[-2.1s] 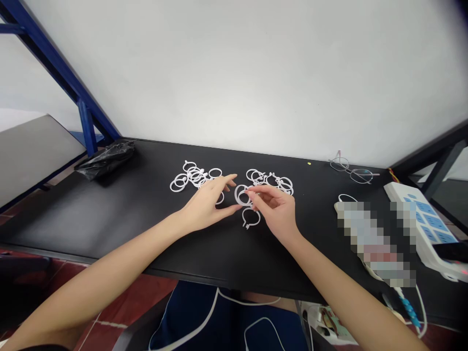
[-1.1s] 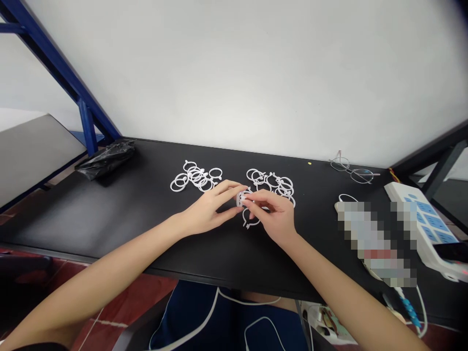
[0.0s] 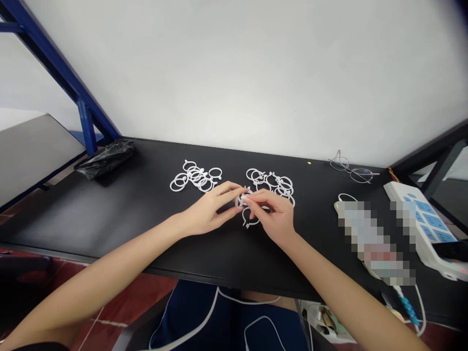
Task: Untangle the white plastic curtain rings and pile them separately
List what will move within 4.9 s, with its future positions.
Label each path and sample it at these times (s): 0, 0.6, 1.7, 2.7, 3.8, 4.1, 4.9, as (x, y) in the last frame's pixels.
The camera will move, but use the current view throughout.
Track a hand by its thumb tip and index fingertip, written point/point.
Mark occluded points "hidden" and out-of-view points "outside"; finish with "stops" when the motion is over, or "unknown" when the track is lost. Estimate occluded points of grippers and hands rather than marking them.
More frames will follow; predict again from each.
white plastic curtain ring: (241, 199) (218, 186) (219, 187) hidden hidden hidden hidden
white plastic curtain ring: hidden (246, 197) (246, 197) (238, 196) (244, 194) (244, 195) (235, 191)
left hand: (239, 209)/(253, 192) (222, 190)/(222, 176) (227, 193)/(228, 186) (234, 203)/(240, 186) (239, 208)/(239, 211) (237, 205)/(241, 207) (237, 202)/(241, 188)
right hand: (247, 201)/(244, 204) (254, 188)/(255, 189) (245, 205)/(246, 208) (248, 202)/(240, 204) (252, 188)/(249, 186) (251, 189)/(253, 187) (250, 195)/(250, 192)

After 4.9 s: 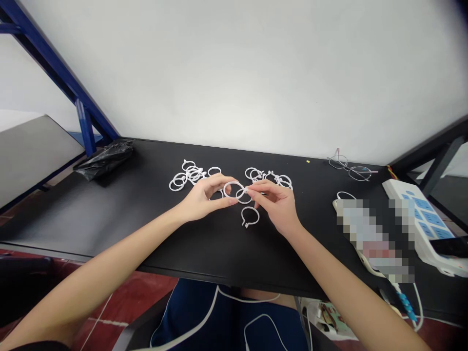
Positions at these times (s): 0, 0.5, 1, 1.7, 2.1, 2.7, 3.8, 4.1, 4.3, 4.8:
white plastic curtain ring: (233, 190) (232, 188) (232, 188) (232, 189) (227, 184) (213, 176) (216, 172) stops
white plastic curtain ring: (244, 196) (244, 196) (244, 196) (244, 196) (244, 196) (243, 196) (238, 199) (238, 199) (238, 200) (235, 190)
left hand: (236, 201)/(240, 187) (235, 195)/(241, 186) (236, 193)/(242, 190) (236, 194)/(242, 191) (229, 192)/(230, 175) (215, 181)/(207, 175) (232, 203)/(234, 200) (232, 205)/(234, 200) (233, 205)/(236, 202) (237, 197)/(233, 199)
right hand: (249, 193)/(249, 191) (247, 193)/(249, 196) (249, 191)/(250, 196) (249, 192)/(248, 197) (252, 188)/(253, 191) (243, 199)/(243, 204) (237, 208)/(236, 210) (238, 206)/(237, 211) (238, 204)/(237, 210) (249, 192)/(243, 183)

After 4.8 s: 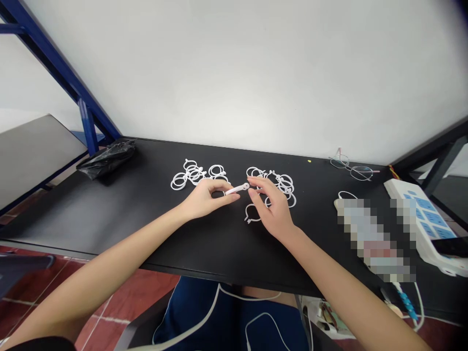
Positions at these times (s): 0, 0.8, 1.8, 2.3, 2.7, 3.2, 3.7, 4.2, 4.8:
white plastic curtain ring: (236, 189) (232, 193) (230, 196) (223, 185) stops
white plastic curtain ring: (254, 212) (254, 212) (254, 212) (252, 211) (245, 206) (244, 207) (237, 202) (238, 197) (238, 202)
left hand: (239, 197)/(235, 199) (240, 202)/(239, 192) (239, 205)/(237, 196) (231, 192)/(229, 180) (227, 192)/(228, 181) (229, 193)/(230, 182) (236, 205)/(242, 189) (241, 209)/(244, 192) (244, 213)/(238, 204)
right hand: (251, 191)/(245, 182) (245, 194)/(243, 195) (245, 197)/(246, 200) (240, 204)/(244, 208) (238, 212)/(238, 206) (240, 209)/(239, 211) (241, 202)/(240, 202) (246, 198)/(247, 198) (248, 197)/(246, 200)

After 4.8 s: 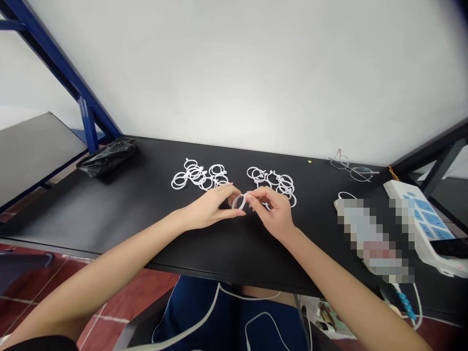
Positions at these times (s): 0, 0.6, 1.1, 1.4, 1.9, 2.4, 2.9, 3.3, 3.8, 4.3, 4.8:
white plastic curtain ring: (239, 202) (238, 203) (238, 203) (238, 202) (237, 197) (231, 196) (230, 198) stops
white plastic curtain ring: hidden hidden hidden hidden hidden hidden hidden (259, 196) (258, 195) (256, 194) (260, 186)
white plastic curtain ring: hidden hidden hidden hidden (259, 176) (259, 176) (255, 180) (250, 187) stops
white plastic curtain ring: (253, 173) (253, 173) (253, 173) (253, 173) (253, 173) (253, 173) (249, 175) (241, 177) stops
left hand: (245, 213)/(239, 204) (244, 213)/(240, 205) (245, 212)/(240, 204) (244, 212)/(240, 203) (241, 204)/(241, 195) (239, 203)/(231, 193) (236, 208)/(231, 193) (232, 202)/(235, 191) stops
right hand: (248, 197)/(247, 200) (248, 198)/(247, 202) (248, 197)/(246, 201) (248, 197)/(246, 200) (254, 189)/(255, 183) (251, 192)/(251, 182) (249, 196)/(247, 187) (254, 196)/(247, 194) (254, 195)/(249, 193) (255, 189)/(253, 189) (260, 185)/(258, 184)

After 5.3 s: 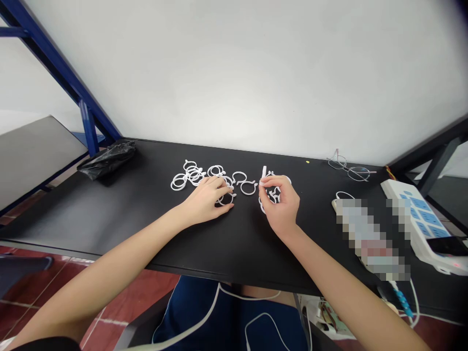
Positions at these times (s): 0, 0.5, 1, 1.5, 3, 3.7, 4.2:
white plastic curtain ring: (263, 176) (242, 190) (236, 192) (235, 194) (232, 190) (232, 195) (232, 195)
left hand: (232, 204)/(233, 194) (239, 205)/(242, 181) (238, 204)/(239, 185) (234, 205)/(239, 188) (235, 197)/(234, 182) (234, 200)/(234, 185) (238, 207)/(245, 184)
right hand: (264, 186)/(264, 189) (251, 194)/(259, 196) (249, 195)/(252, 191) (248, 200)/(253, 213) (249, 196)/(251, 200) (251, 196)/(251, 200) (242, 204)/(244, 211)

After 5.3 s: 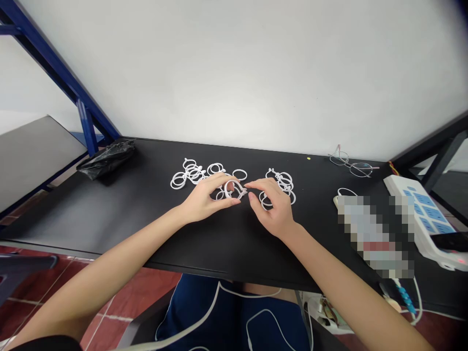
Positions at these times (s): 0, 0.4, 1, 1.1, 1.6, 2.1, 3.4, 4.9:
left hand: (239, 201)/(240, 184) (236, 195)/(241, 183) (236, 196)/(239, 189) (236, 196)/(239, 190) (235, 201)/(238, 192) (235, 200)/(238, 194) (236, 197)/(237, 195) (235, 196)/(233, 197)
right hand: (252, 195)/(245, 189) (248, 195)/(242, 193) (250, 196)/(251, 198) (248, 197)/(249, 203) (246, 200)/(249, 208) (246, 200)/(250, 208) (247, 199)/(251, 209) (243, 202)/(247, 211)

